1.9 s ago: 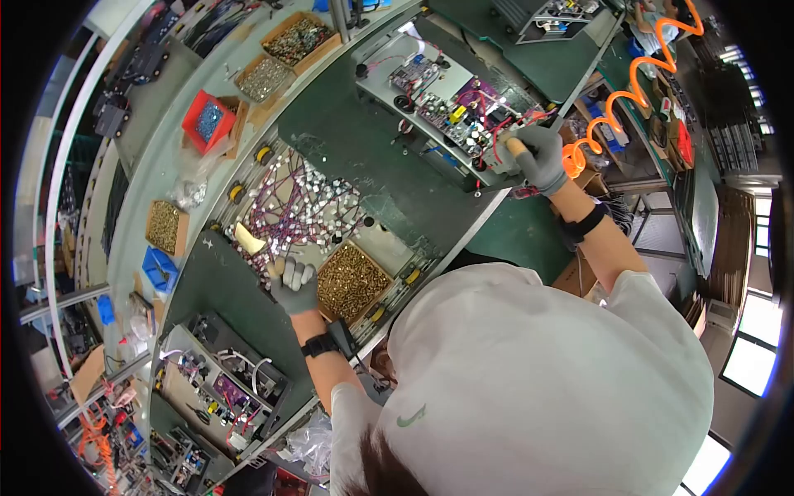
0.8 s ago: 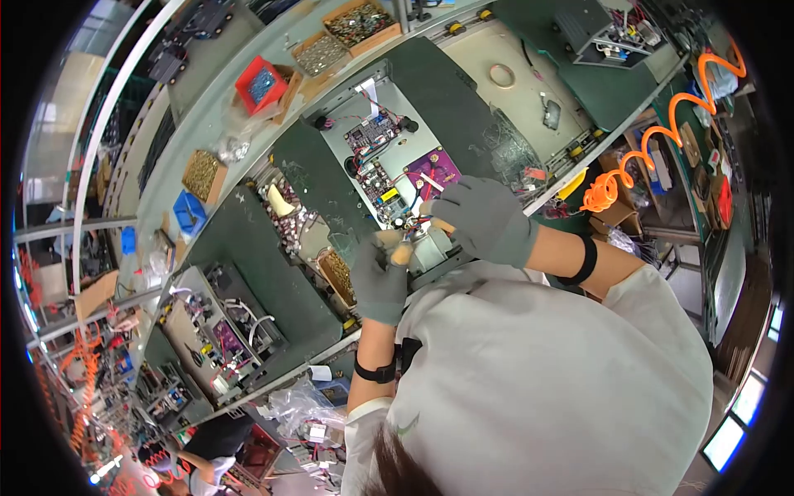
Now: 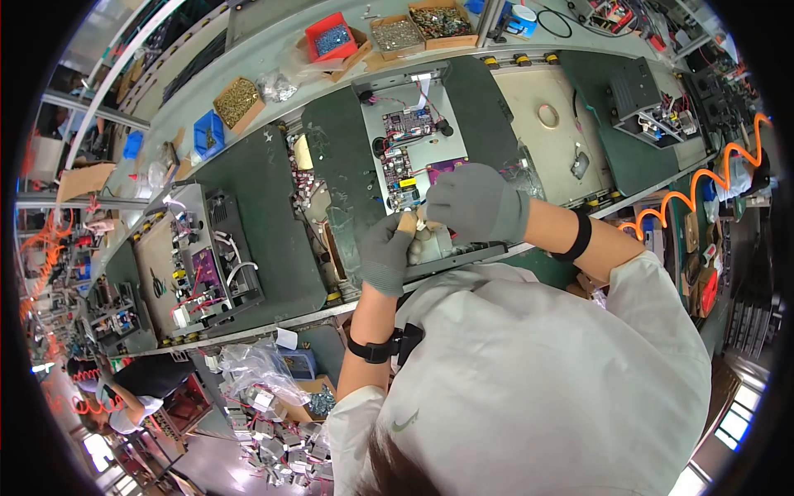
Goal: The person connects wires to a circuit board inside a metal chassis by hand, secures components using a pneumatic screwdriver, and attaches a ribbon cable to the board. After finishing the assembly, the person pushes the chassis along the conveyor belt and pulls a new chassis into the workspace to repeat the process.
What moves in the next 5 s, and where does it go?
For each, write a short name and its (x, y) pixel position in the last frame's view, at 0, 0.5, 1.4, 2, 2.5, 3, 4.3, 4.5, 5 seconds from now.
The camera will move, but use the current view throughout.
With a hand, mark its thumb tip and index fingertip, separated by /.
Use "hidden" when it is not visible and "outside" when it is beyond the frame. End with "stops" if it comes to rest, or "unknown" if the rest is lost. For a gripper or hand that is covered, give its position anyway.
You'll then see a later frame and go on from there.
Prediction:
left hand: (411, 220)/(420, 222) (435, 238)/(436, 227) (431, 249)/(434, 229) (435, 241)/(438, 229) (438, 239)/(440, 228) (435, 239)/(437, 229) (433, 235)/(427, 228) stops
right hand: (449, 219)/(437, 214) (414, 145)/(415, 139) (402, 142)/(402, 117) (435, 129)/(434, 119) (487, 200)/(479, 190) (484, 203)/(469, 193) (493, 173)/(488, 167) (485, 183)/(478, 176) (473, 203)/(468, 194)

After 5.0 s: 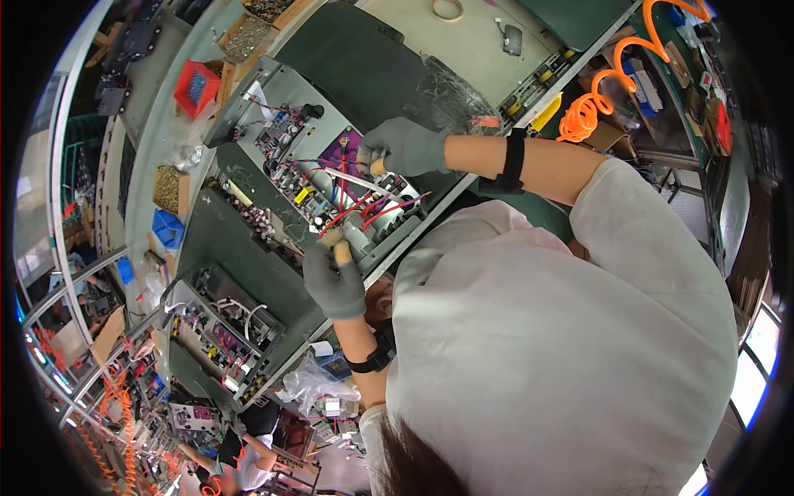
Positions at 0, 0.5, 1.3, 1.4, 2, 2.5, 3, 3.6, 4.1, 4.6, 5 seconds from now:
left hand: (340, 242)/(334, 234) (340, 244)/(335, 233) (339, 243)/(333, 234) (339, 242)/(334, 235) (341, 242)/(337, 234) (340, 242)/(335, 235) (341, 244)/(335, 234) (341, 242)/(337, 234) (341, 242)/(337, 233) (342, 242)/(337, 235) (298, 254)/(298, 239)
right hand: (377, 171)/(368, 164) (379, 180)/(368, 169) (384, 175)/(371, 172) (383, 179)/(371, 175) (381, 174)/(371, 167) (379, 171)/(367, 167) (382, 172)/(373, 166) (376, 172)/(366, 165) (377, 169)/(373, 156) (394, 143)/(398, 132) (392, 164)/(396, 161)

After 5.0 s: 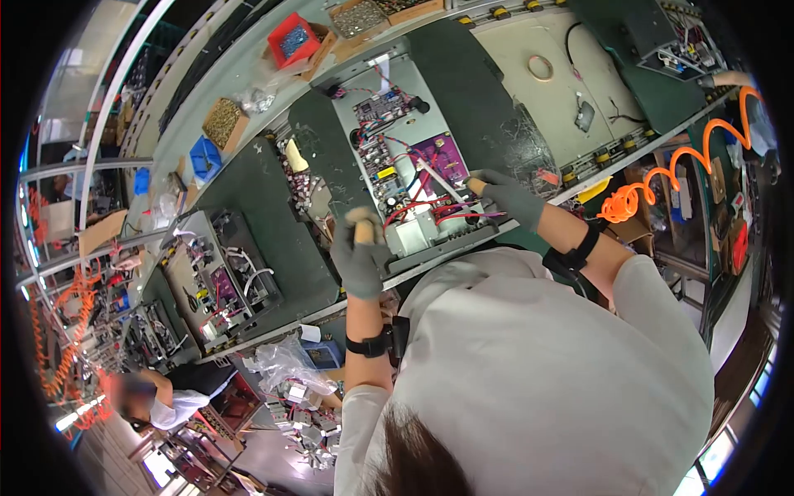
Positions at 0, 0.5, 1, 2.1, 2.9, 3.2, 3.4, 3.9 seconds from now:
gray metal chassis with circuit boards: (403, 155) (404, 151) (406, 139) (431, 134) (436, 127) stops
left hand: (366, 223)/(369, 210) (357, 149)/(359, 143) (361, 147)/(364, 140) (428, 146)/(425, 135) (428, 150)/(422, 141) (417, 140)/(423, 131) (423, 130)/(428, 121) (427, 127)/(418, 120)
right hand: (470, 182)/(468, 181) (448, 262)/(430, 243) (454, 264)/(438, 253) (512, 168)/(528, 148) stops

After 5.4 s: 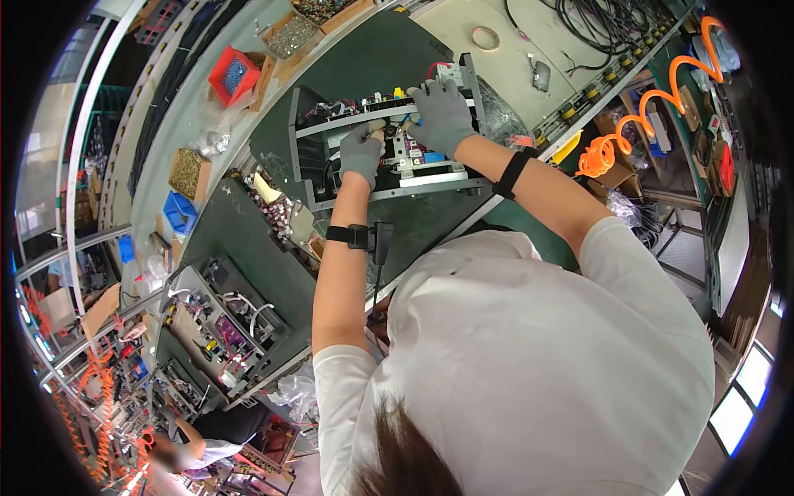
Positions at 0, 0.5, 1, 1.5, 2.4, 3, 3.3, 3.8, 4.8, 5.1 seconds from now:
gray metal chassis with circuit boards: (386, 136) (386, 136) (386, 136) (386, 136) (386, 136) (387, 140) (406, 123) (494, 66) (457, 72) (461, 72)
dark green work pallet: (378, 146) (378, 146) (378, 146) (378, 146) (378, 146) (378, 146) (393, 140) (464, 94) (434, 89) (434, 89)
left hand: (381, 131)/(382, 123) (394, 130)/(384, 122) (390, 126)/(382, 123) (393, 127)/(382, 124) (369, 143)/(365, 139) (350, 211)/(310, 201) (376, 203)/(330, 181) (365, 195)/(366, 192) (385, 190)/(382, 176) (359, 196)/(353, 180)

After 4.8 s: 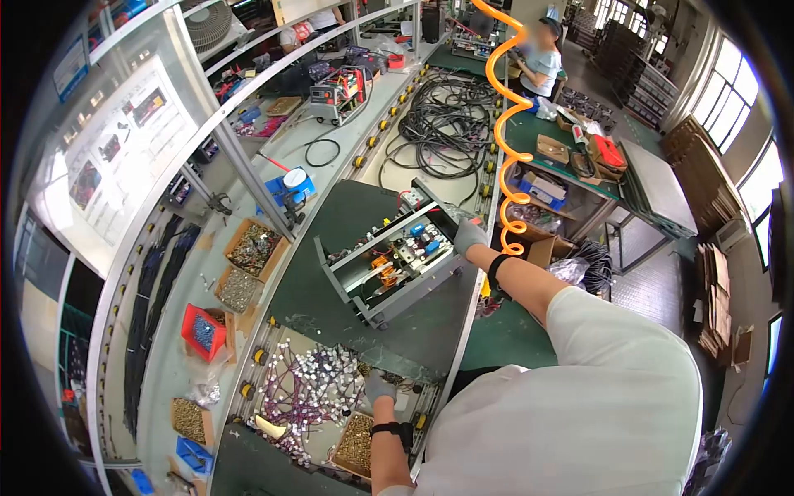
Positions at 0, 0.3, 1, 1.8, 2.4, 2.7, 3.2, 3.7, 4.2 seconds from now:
gray metal chassis with circuit boards: (388, 258) (391, 255) (366, 314) (364, 338) stops
dark green work pallet: (378, 283) (378, 283) (359, 331) (363, 355) stops
red pneumatic screwdriver with orange coiled hose: (494, 292) (494, 292) (498, 286) (501, 282) (529, 206) (500, 219) (462, 245) (442, 247) (426, 231)
small brass screw: hidden hidden hidden hidden hidden hidden (432, 338) (422, 339) (411, 316)
left hand: (385, 385)/(376, 375) (366, 399)/(353, 389) (367, 382)/(350, 376) (390, 365)/(375, 364) (391, 367)/(378, 363) (424, 333)/(421, 330) (420, 345)/(420, 340) (402, 342)/(410, 337) (378, 361)/(378, 352)
right hand: (462, 235)/(463, 229) (463, 237)/(463, 229) (448, 295)/(451, 286) (500, 296)/(507, 279) (540, 188)/(524, 191) (506, 188)/(489, 186) (463, 226)/(446, 223) (448, 232)/(431, 227) (431, 217)/(417, 213)

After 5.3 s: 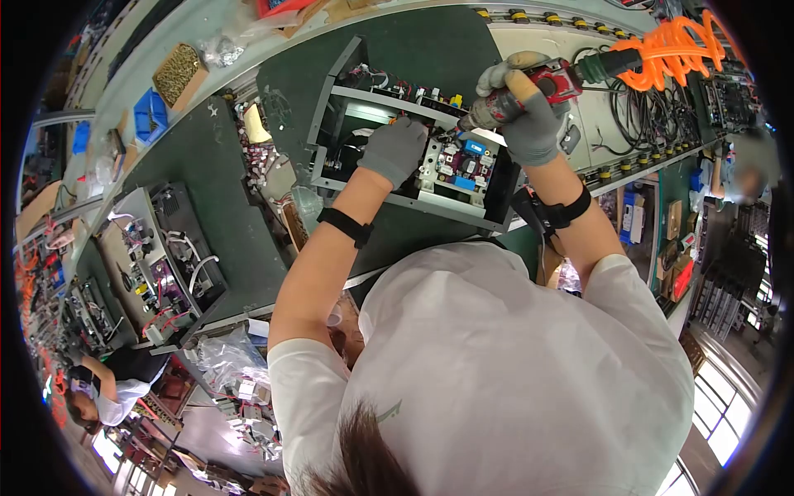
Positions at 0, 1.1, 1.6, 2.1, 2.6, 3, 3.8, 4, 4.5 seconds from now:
red pneumatic screwdriver with orange coiled hose: (524, 94) (496, 106) (491, 104) (479, 104) (475, 106) (520, 126) (536, 183) stops
left hand: (412, 143)/(421, 130) (421, 139)/(422, 131) (426, 140)/(423, 133) (420, 142)/(423, 132) (421, 137)/(422, 129) (426, 136)/(419, 135) (322, 159)/(313, 145) (285, 214)/(277, 212) (328, 233)/(324, 227)
right hand: (517, 80)/(516, 63) (469, 102)/(476, 76) (471, 97)/(477, 76) (450, 103)/(454, 88) (451, 107)/(457, 89) (513, 109)/(518, 81) (515, 193)/(541, 174) (517, 195)/(540, 181) (519, 201)/(544, 186)

